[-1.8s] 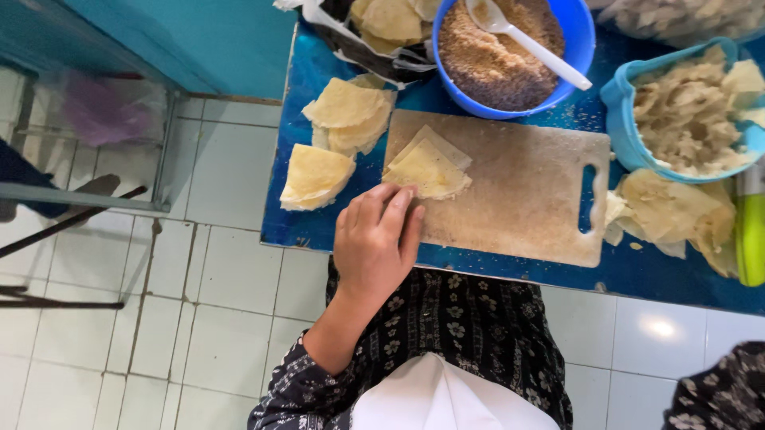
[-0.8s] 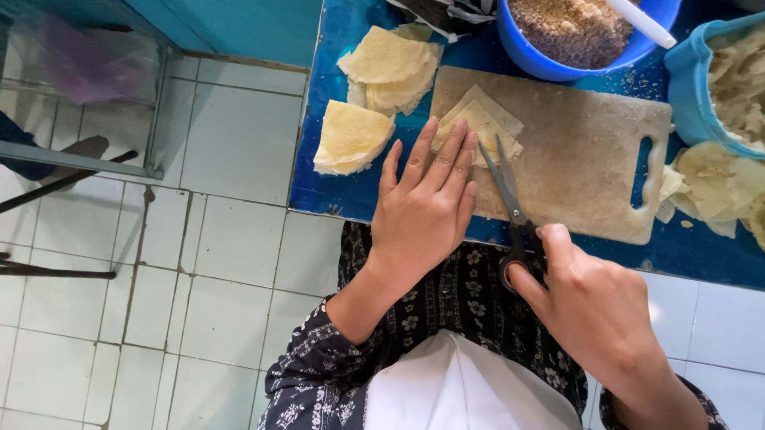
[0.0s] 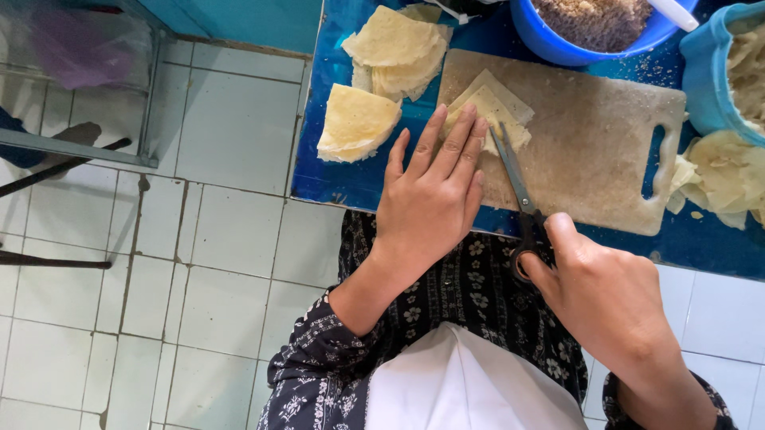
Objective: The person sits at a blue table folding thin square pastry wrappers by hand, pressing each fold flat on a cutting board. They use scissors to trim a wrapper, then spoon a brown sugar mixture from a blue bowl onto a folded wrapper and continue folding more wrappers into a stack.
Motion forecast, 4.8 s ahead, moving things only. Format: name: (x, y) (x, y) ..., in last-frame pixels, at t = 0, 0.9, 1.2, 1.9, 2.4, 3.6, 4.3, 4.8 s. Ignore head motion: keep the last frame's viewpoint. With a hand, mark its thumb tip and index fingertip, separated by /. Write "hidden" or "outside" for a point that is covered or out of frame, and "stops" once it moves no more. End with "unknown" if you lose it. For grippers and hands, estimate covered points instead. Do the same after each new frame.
black-handled scissors: (526, 208) (526, 205) (522, 208) (518, 212) (516, 210) (511, 207) (542, 217) (697, 215)
left hand: (476, 173)/(483, 120) (476, 173)/(482, 120) (474, 174)/(481, 121) (474, 174)/(481, 121) (473, 173)/(482, 120) (472, 176)/(481, 120) (473, 175)/(480, 119) (469, 183)/(502, 126)
right hand: (526, 261)/(558, 241) (528, 257)/(554, 232) (524, 260)/(549, 236) (518, 262)/(541, 238) (515, 262)/(537, 238) (505, 254)/(530, 234) (542, 260)/(547, 242) (684, 273)/(722, 230)

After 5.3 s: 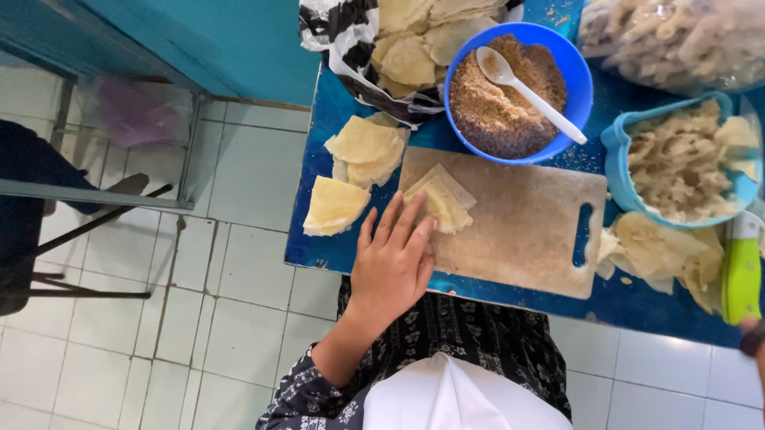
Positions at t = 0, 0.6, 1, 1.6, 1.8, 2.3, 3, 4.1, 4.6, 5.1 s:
black-handled scissors: (753, 334) (473, 284) (473, 281) (470, 280) (470, 281) (475, 292) (479, 292) (519, 309) (477, 288) (473, 283)
left hand: (425, 247)/(431, 218) (427, 251)/(434, 204) stops
right hand: (706, 342)/(748, 311) (474, 329)/(493, 291) (476, 328)/(493, 290) (471, 326)/(486, 290) (471, 326)/(485, 290) (482, 335)/(488, 302) (487, 332)/(488, 303) (524, 358)/(542, 318) (480, 333)/(496, 300) (479, 328)/(493, 295)

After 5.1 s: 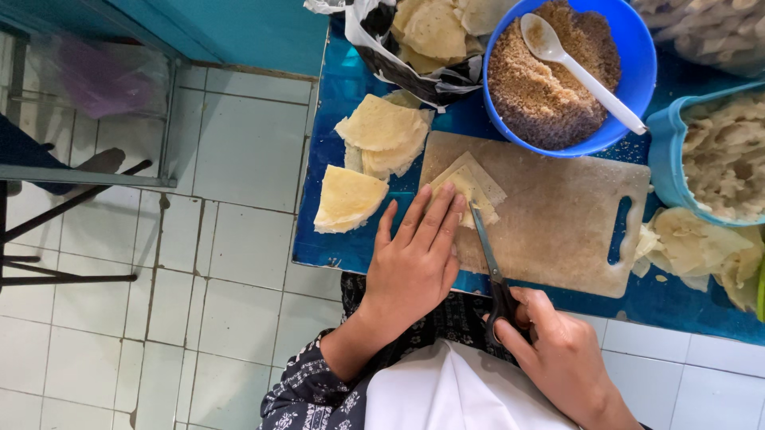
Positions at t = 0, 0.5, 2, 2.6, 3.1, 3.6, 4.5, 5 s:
black-handled scissors: (495, 278) (503, 287) (494, 281) (511, 293) outside hidden hidden hidden
right hand: (501, 325)/(516, 291) (512, 328)/(511, 303) (502, 322)/(504, 298) (515, 346)/(527, 305) outside (712, 245)/(723, 230) (511, 253)/(479, 208) (512, 224)/(503, 211)

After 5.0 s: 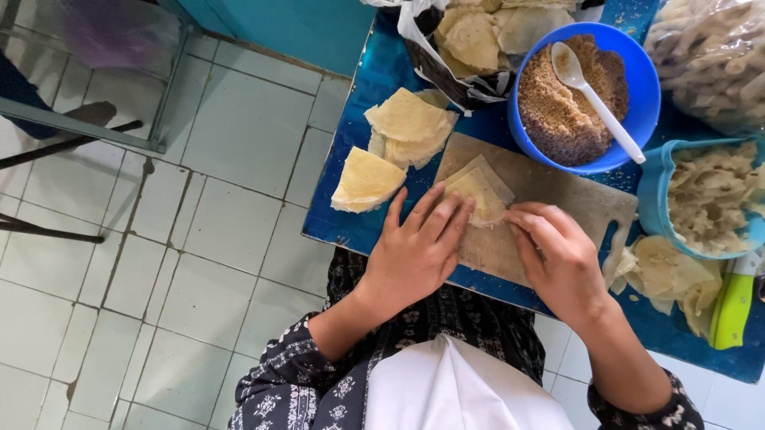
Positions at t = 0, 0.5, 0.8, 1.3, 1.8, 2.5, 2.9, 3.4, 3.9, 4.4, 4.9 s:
stack of yellow folded wrappers: (365, 180) (365, 180) (365, 180) (357, 189) (378, 158) (445, 251) (417, 247) (424, 250) (445, 221) (426, 240) (420, 241)
folded pastry wrapper: hidden hidden hidden hidden hidden hidden (517, 248) (471, 254) (471, 211) (466, 202) (466, 202)
left hand: (453, 243)/(471, 200) (454, 243)/(466, 203) (456, 244)/(463, 206) (451, 245)/(453, 214) (378, 249)/(343, 215) (458, 264)/(466, 211) (419, 236)/(434, 224) (447, 250)/(454, 240) (449, 228)/(449, 204) (386, 214)/(447, 183) (414, 230)/(433, 198)
right hand: (515, 228)/(509, 214) (518, 230)/(512, 215) (509, 212)/(516, 210) (368, 178)/(371, 174) (382, 167)/(390, 157) (462, 270)/(461, 255) (505, 260)/(512, 253) (485, 249)/(479, 233) (474, 217)/(484, 214) (458, 243)/(467, 229) (512, 224)/(501, 214)

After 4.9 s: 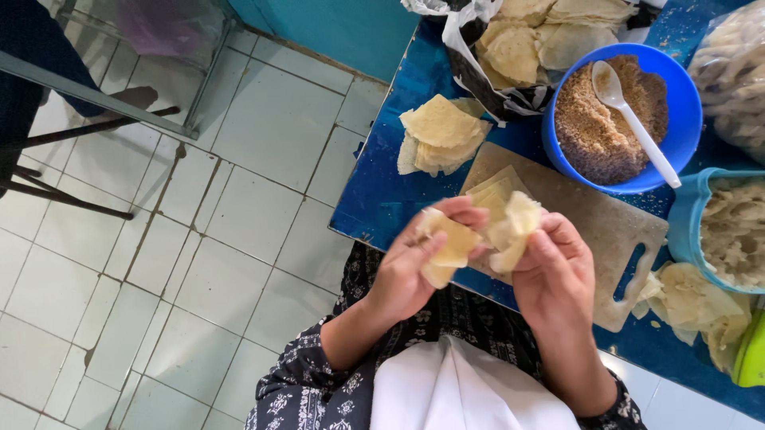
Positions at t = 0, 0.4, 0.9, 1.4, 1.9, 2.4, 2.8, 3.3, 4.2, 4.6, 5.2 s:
stack of yellow folded wrappers: (443, 245) (434, 243) (453, 253) (443, 252) (450, 258) (451, 259) (442, 256) (383, 231) (418, 195) (404, 196) (404, 196)
folded pastry wrapper: (515, 231) (481, 262) (490, 242) hidden hidden hidden hidden hidden hidden hidden (481, 229)
folded pastry wrapper: hidden hidden hidden hidden hidden hidden hidden hidden (472, 206) (466, 207) (486, 262)
left hand: (439, 234)/(460, 205) (460, 249)/(469, 243) (468, 247)/(462, 235) (405, 227)/(467, 197) (445, 244)/(472, 199) (450, 254)/(470, 197) (433, 245)/(460, 192) (346, 219)/(377, 169) (406, 192)/(399, 158) (449, 222)/(453, 204) (439, 257)/(465, 269)
right hand: (538, 237)/(527, 226) (504, 268)/(511, 243) (508, 242)/(514, 235) (480, 253)/(489, 240) (460, 266)/(463, 252) (466, 264)/(467, 253) (454, 257)/(461, 243) (418, 206)/(415, 189) (493, 209)/(485, 204) (475, 225)/(474, 219) (498, 286)/(496, 277)

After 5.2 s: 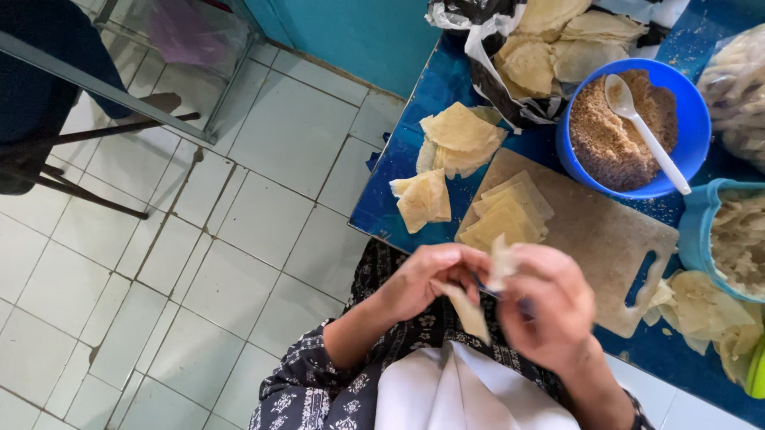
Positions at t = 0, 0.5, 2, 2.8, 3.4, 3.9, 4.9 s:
folded pastry wrapper: (500, 263) (508, 306) (497, 244) stops
pale folded pastry wrapper: (467, 311) (477, 299) hidden (468, 299) (466, 298) (462, 310) (467, 332)
left hand: (455, 256)/(479, 268) (489, 307)/(500, 295) (402, 233)/(404, 229) (450, 287)/(456, 276) (453, 307)/(459, 302) (449, 299)/(455, 294) (457, 327)/(468, 319)
right hand: (512, 284)/(511, 274) (520, 309)/(512, 300) (461, 345)/(460, 335) (470, 308)/(477, 300) (462, 316)/(477, 302) (479, 311)/(478, 305) (501, 337)/(487, 312)

